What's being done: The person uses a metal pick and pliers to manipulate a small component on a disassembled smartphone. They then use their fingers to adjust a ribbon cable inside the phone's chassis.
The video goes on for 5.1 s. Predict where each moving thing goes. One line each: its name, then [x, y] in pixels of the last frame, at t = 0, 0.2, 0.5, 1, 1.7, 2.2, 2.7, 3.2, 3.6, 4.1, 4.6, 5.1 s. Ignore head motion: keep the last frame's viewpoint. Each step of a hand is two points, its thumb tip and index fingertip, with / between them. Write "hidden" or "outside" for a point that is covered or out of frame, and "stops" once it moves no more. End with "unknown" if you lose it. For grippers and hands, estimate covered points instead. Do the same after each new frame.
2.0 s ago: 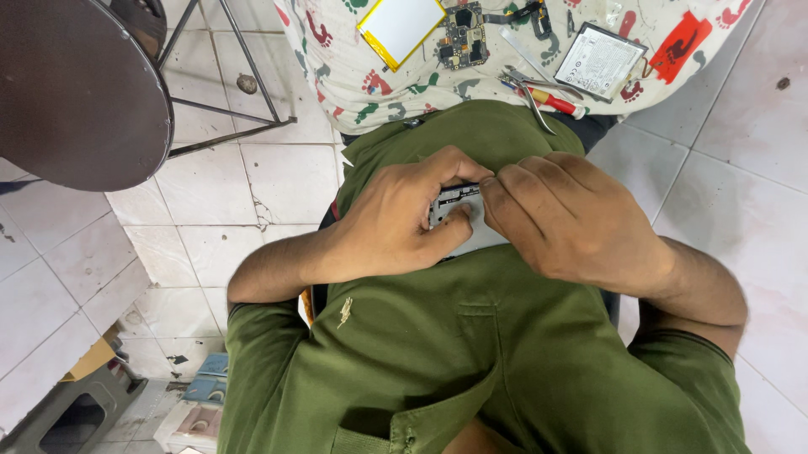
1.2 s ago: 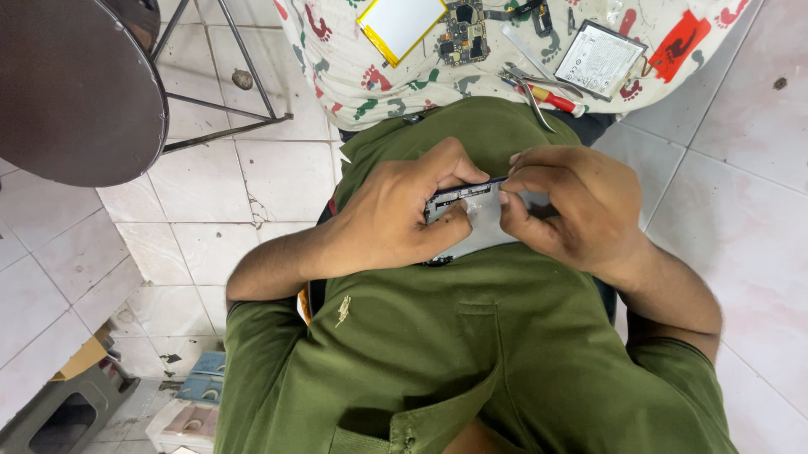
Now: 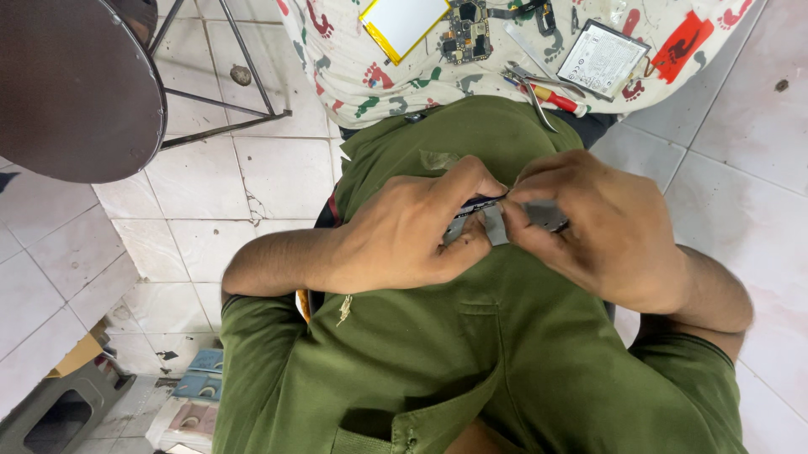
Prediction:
smartphone chassis with dark rim: [499, 221] [504, 222] [505, 224] [510, 223] [513, 221] [518, 220] [533, 212] [539, 212] [542, 211] [544, 214] [520, 219] [511, 221]
left hand: [481, 228]/[487, 185] [483, 229]/[489, 192] [486, 221]/[488, 190] [489, 223]/[491, 192] [493, 226]/[493, 200] [491, 223]/[492, 199] [494, 232]/[496, 213] [495, 231]/[496, 213] [495, 233]/[493, 221] [493, 235]/[490, 218] [486, 213]/[489, 186] [474, 202]/[495, 169]
right hand: [506, 216]/[528, 189] [512, 213]/[552, 168] [509, 210]/[547, 178] [507, 216]/[511, 181] [512, 218]/[511, 193] [511, 217]/[509, 187] [515, 222]/[512, 200] [514, 224]/[512, 203] [516, 229]/[515, 208] [512, 226]/[517, 208] [504, 210]/[515, 176] [524, 200]/[498, 185]

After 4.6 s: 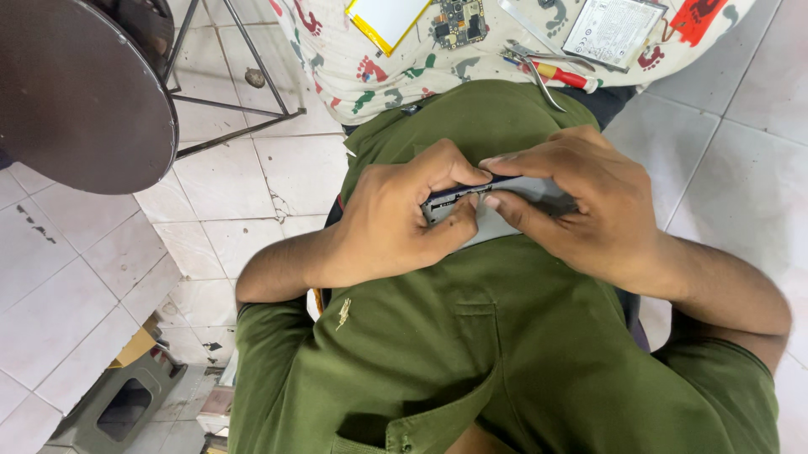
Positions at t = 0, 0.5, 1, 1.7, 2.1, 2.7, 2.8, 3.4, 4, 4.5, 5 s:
smartphone chassis with dark rim: [497, 214] [485, 221] [476, 212] [400, 25] [409, 14] [387, 10] stops
tiny phone component: hidden hidden hidden [544, 148] [525, 127] [519, 114] [523, 127] [510, 175] [497, 166] [497, 171] [501, 181]
left hand: [472, 207]/[472, 179] [460, 196]/[477, 160] [463, 201]/[481, 155] [360, 30]/outside [375, 6]/outside [432, 83]/[428, 43] [467, 136]/[471, 94] [493, 179]/[500, 159] [483, 159]/[483, 147] [483, 158]/[483, 154] [481, 169]/[488, 168]
right hand: [494, 202]/[500, 166] [509, 191]/[476, 179] [522, 178]/[505, 156] [541, 155]/[559, 146] [520, 126]/[545, 118] [505, 105]/[539, 106] [507, 120]/[541, 122] [496, 172]/[515, 204] [489, 169]/[515, 147] [496, 176]/[510, 165] [500, 183]/[519, 173]

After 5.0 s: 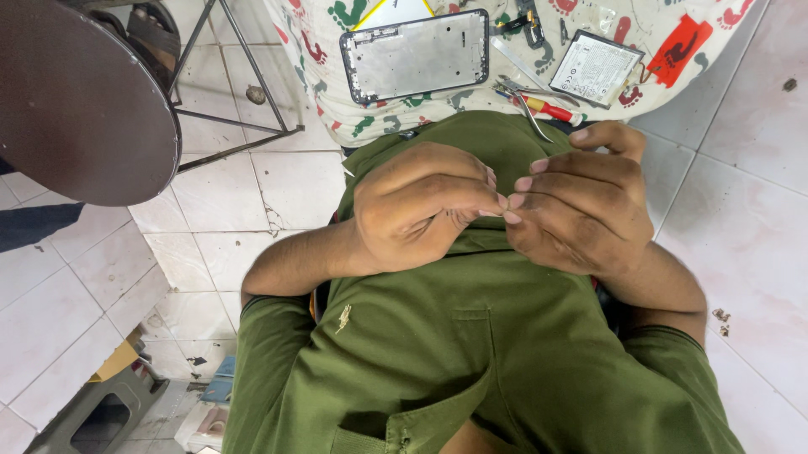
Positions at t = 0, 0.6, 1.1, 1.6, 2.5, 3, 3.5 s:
tiny phone component: [505, 209] [510, 216] [514, 212] [518, 207] [515, 228] [508, 203] [502, 178]
left hand: [487, 197]/[496, 198] [489, 198]/[498, 202] [483, 189]/[483, 191] [495, 208]/[502, 191] [497, 223]/[501, 210] [495, 200]/[499, 200] [487, 184]/[488, 166]
right hand: [503, 210]/[522, 202] [504, 209]/[523, 206] [486, 202]/[503, 199] [510, 210]/[529, 194] [509, 222]/[529, 225] [527, 206]/[528, 209] [496, 172]/[521, 168]

